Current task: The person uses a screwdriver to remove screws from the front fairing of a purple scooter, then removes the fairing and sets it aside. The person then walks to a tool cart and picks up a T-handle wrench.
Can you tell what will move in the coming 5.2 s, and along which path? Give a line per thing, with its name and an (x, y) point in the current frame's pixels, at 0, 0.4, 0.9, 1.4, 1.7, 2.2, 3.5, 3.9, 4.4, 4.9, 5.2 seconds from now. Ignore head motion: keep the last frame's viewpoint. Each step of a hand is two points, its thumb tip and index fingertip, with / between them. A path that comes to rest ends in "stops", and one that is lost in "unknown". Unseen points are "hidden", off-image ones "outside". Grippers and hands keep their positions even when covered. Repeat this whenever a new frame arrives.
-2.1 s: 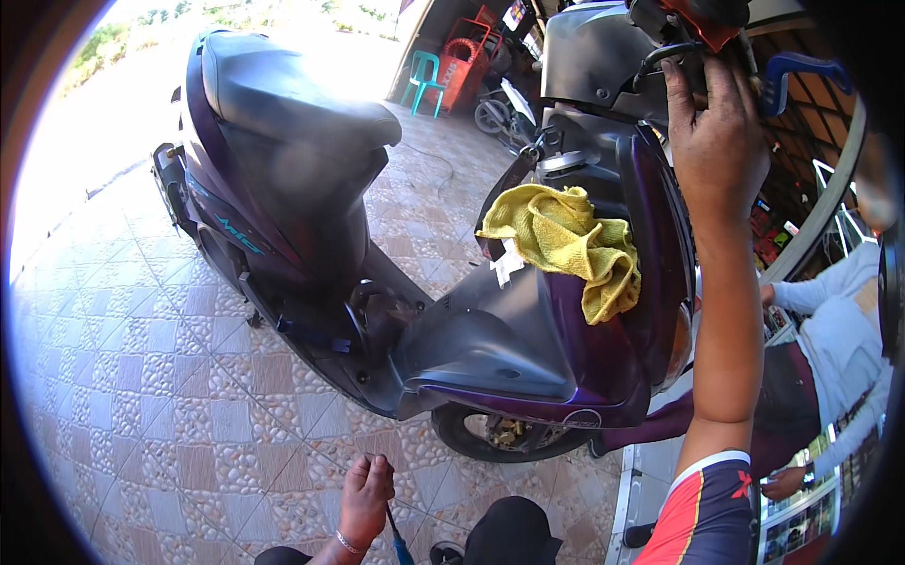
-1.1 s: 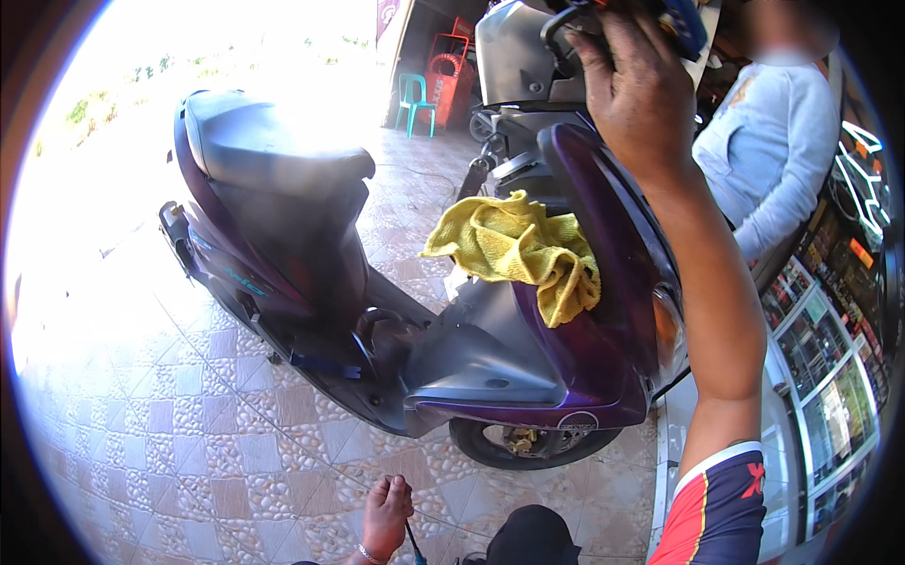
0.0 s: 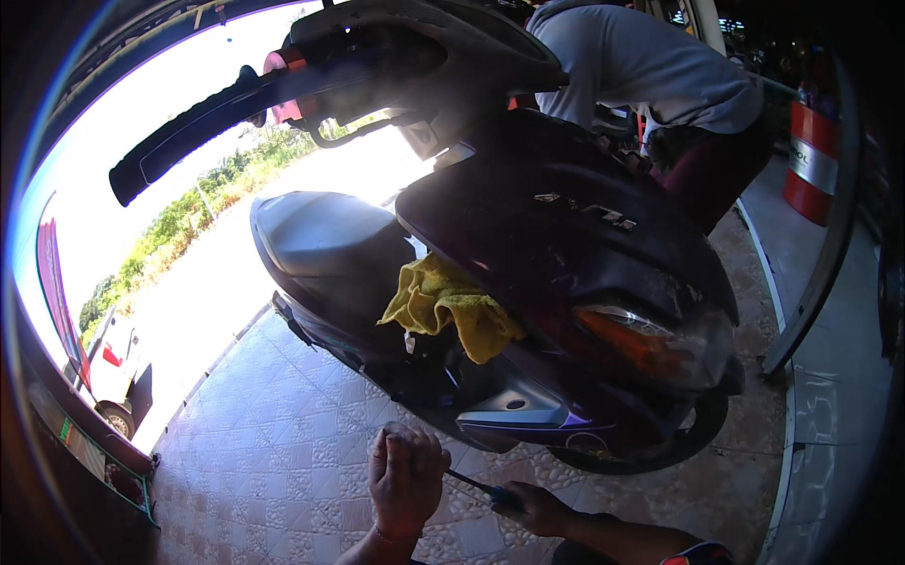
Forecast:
blue-handled screwdriver: (481, 487) (502, 473) (481, 467) (471, 481) (481, 470) (487, 473) hidden (571, 215) (560, 200) (556, 187) (533, 222)
left hand: (389, 433)/(409, 447) (378, 413)/(411, 378) (377, 169)/(331, 132) (360, 148)/(343, 76) (344, 156)/(340, 88) (339, 157)/(347, 112) (323, 148)/(348, 108) (308, 145)/(346, 105) (308, 138)/(350, 101) (314, 132)/(344, 101) (307, 145)/(350, 105)
right hand: (493, 509)/(500, 500) (520, 508)/(531, 498) (513, 516)/(522, 509) (506, 525)/(513, 518) (509, 519)/(519, 513) (517, 518)/(522, 510) (678, 390)/(678, 344) (666, 321)/(661, 272) (643, 287)/(642, 250) (663, 288)/(651, 209) (633, 331)/(629, 267)

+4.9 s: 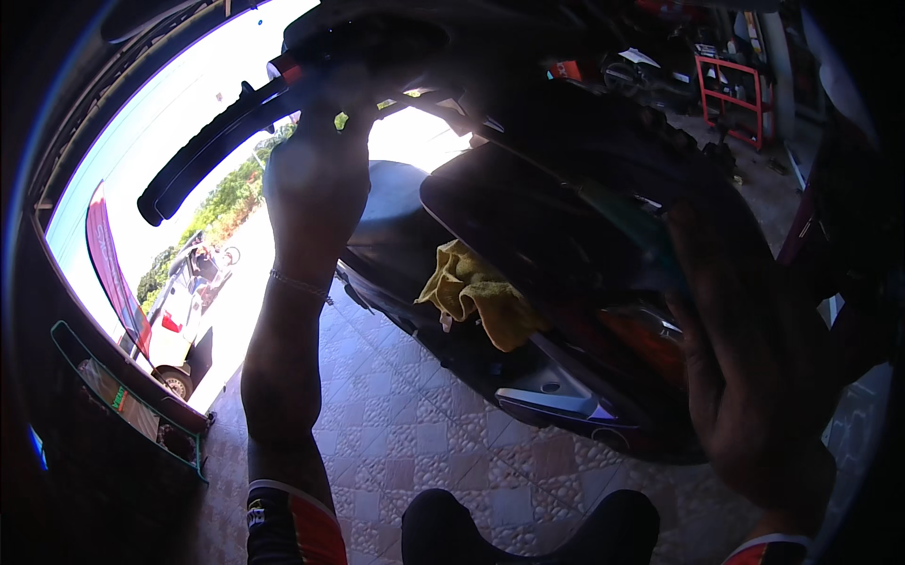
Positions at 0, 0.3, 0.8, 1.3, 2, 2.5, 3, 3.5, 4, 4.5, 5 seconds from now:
blue-handled screwdriver: (573, 186) (553, 220) (521, 241) (518, 249) (492, 261) (505, 258) (494, 263) (472, 272) (446, 246) (467, 263) (467, 271)
left hand: (336, 125)/(361, 92) (332, 136)/(370, 94) (334, 153)/(364, 104) (341, 146)/(371, 93) (347, 155)/(370, 109) (353, 153)/(371, 115) (359, 149)/(376, 106) (362, 154)/(372, 135) (368, 155)/(359, 130) (361, 160)/(373, 121) (373, 152)/(356, 148)
right hand: (688, 309)/(681, 219) (652, 350)/(655, 278) (610, 368)/(617, 303) (589, 386)/(591, 296) (563, 395)/(576, 357) (570, 351)/(607, 307) (543, 365)/(558, 297) (523, 377)/(513, 300) (530, 317)/(542, 274) (552, 386)/(527, 315) (536, 379)/(514, 307)

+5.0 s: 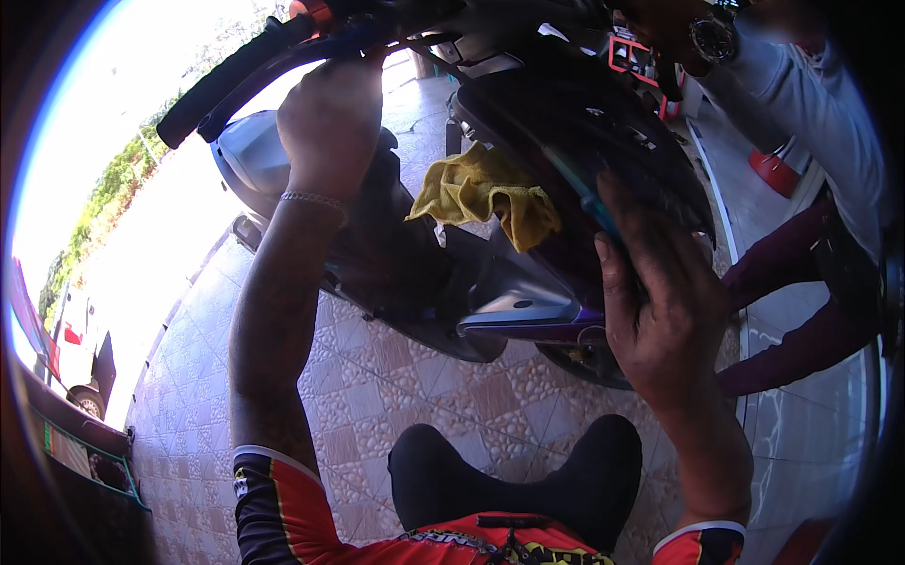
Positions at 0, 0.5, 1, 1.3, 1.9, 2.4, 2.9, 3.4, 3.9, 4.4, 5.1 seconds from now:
blue-handled screwdriver: (552, 155) (539, 156) (529, 146) (557, 113) (522, 147) (529, 142) (549, 109) (522, 150) (505, 160) (506, 171) (522, 157)
left hand: (385, 60)/(359, 56) (356, 62)/(380, 26) (359, 73)/(377, 37) (358, 75)/(374, 41) (353, 78)/(365, 44) (351, 79)/(362, 45) (351, 79)/(360, 46) (351, 78)/(359, 46) (346, 84)/(352, 51) (343, 86)/(352, 51) (352, 89)/(373, 56)
right hand: (611, 245)/(607, 180) (602, 258)/(595, 196) (613, 248)/(593, 209) (650, 221)/(657, 158) (611, 225)/(599, 225) (622, 198)/(600, 192) (644, 193)/(655, 124) (600, 211)/(582, 196) (563, 269)/(588, 212) (551, 275)/(574, 223) (610, 223)/(585, 221)

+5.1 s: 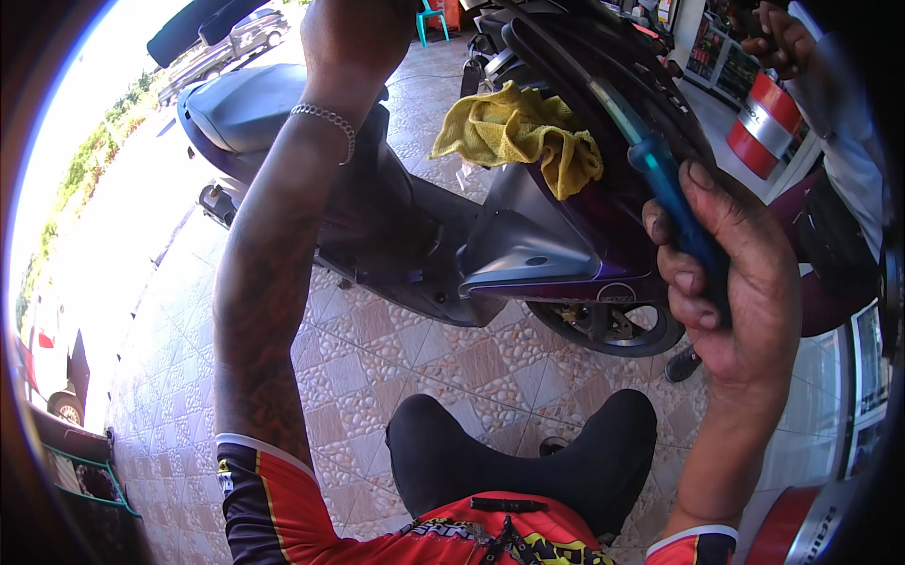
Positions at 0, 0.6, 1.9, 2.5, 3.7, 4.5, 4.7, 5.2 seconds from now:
blue-handled screwdriver: (600, 92) (610, 89) (587, 114) hidden (610, 91) (615, 92) (604, 89) (647, 83)
left hand: (363, 20)/outside (362, 25)/outside (378, 17)/outside outside (396, 1)/outside (386, 6)/outside (383, 7)/outside (376, 10)/outside
right hand: (697, 167)/(653, 166) (642, 172)/(670, 133) (631, 188)/(630, 126) (692, 192)/(704, 140) (697, 198)/(684, 156) (668, 217)/(673, 139) (709, 185)/(668, 179) (719, 199)/(720, 147)

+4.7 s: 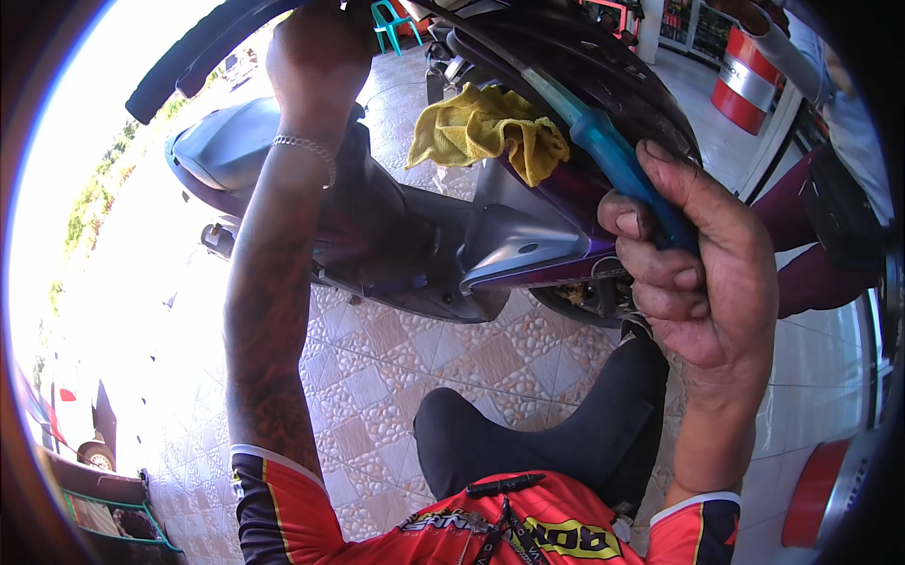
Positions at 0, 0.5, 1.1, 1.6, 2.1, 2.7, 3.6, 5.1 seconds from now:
blue-handled screwdriver: (534, 81) (571, 65) (515, 100) (532, 98) (507, 94) (527, 94) (529, 103) (506, 262)
left hand: (335, 36)/outside (330, 40)/(338, 2) (327, 40)/outside (326, 42)/(334, 1) (322, 44)/(333, 0) (318, 47)/(327, 3) (317, 53)/(312, 2) (347, 41)/(315, 2)
right hand: (656, 151)/(615, 154) (668, 164)/(661, 111) (634, 166)/(591, 177) (597, 216)/(597, 163) (618, 145)/(560, 164) (620, 190)/(612, 133) (640, 163)/(595, 162) (563, 307)/(542, 283)

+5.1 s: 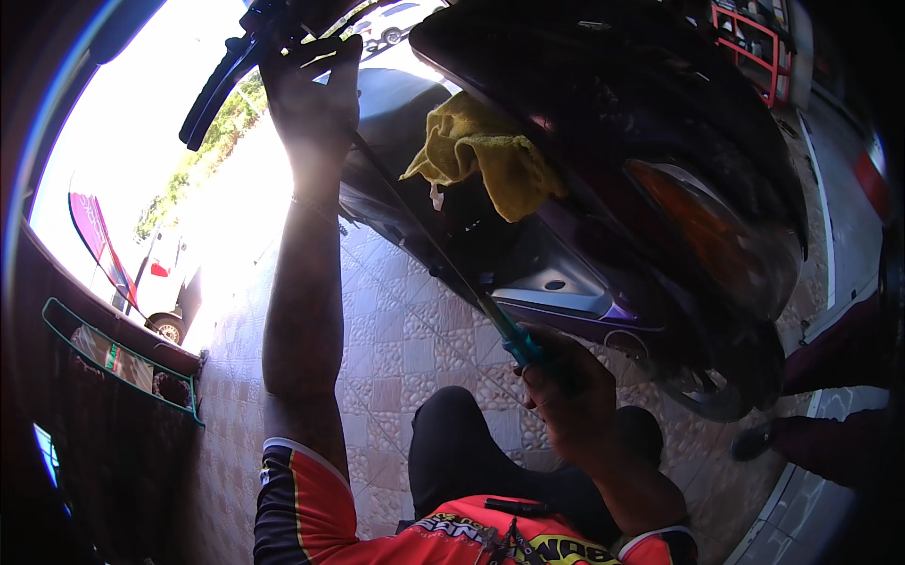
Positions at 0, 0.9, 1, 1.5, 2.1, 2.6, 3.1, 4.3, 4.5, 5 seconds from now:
blue-handled screwdriver: (484, 299) (355, 323) (350, 329) (362, 368) (382, 384) (406, 383) (424, 393) (462, 381) (453, 387) (282, 446)
small metal screw: hidden hidden hidden (303, 287) (344, 313) (371, 313) (389, 320) hidden hidden hidden
left hand: (353, 51)/(308, 22) (279, 217)/(290, 212) (267, 228)/(284, 225) (313, 287)/(328, 284) (353, 312)/(365, 310) (379, 310)/(391, 309) (396, 318)/(410, 318) (429, 313)/(438, 300) (422, 312)/(437, 306) (290, 320)/(305, 315)
right hand: (524, 372)/(524, 335) (399, 364)/(400, 334) (387, 345)/(386, 304) (415, 60)/(357, 12) (411, 12)/outside (385, 28)/(380, 5) (345, 43)/(351, 45) (474, 409)/(482, 399) (461, 416)/(471, 404) (141, 205)/(154, 161)

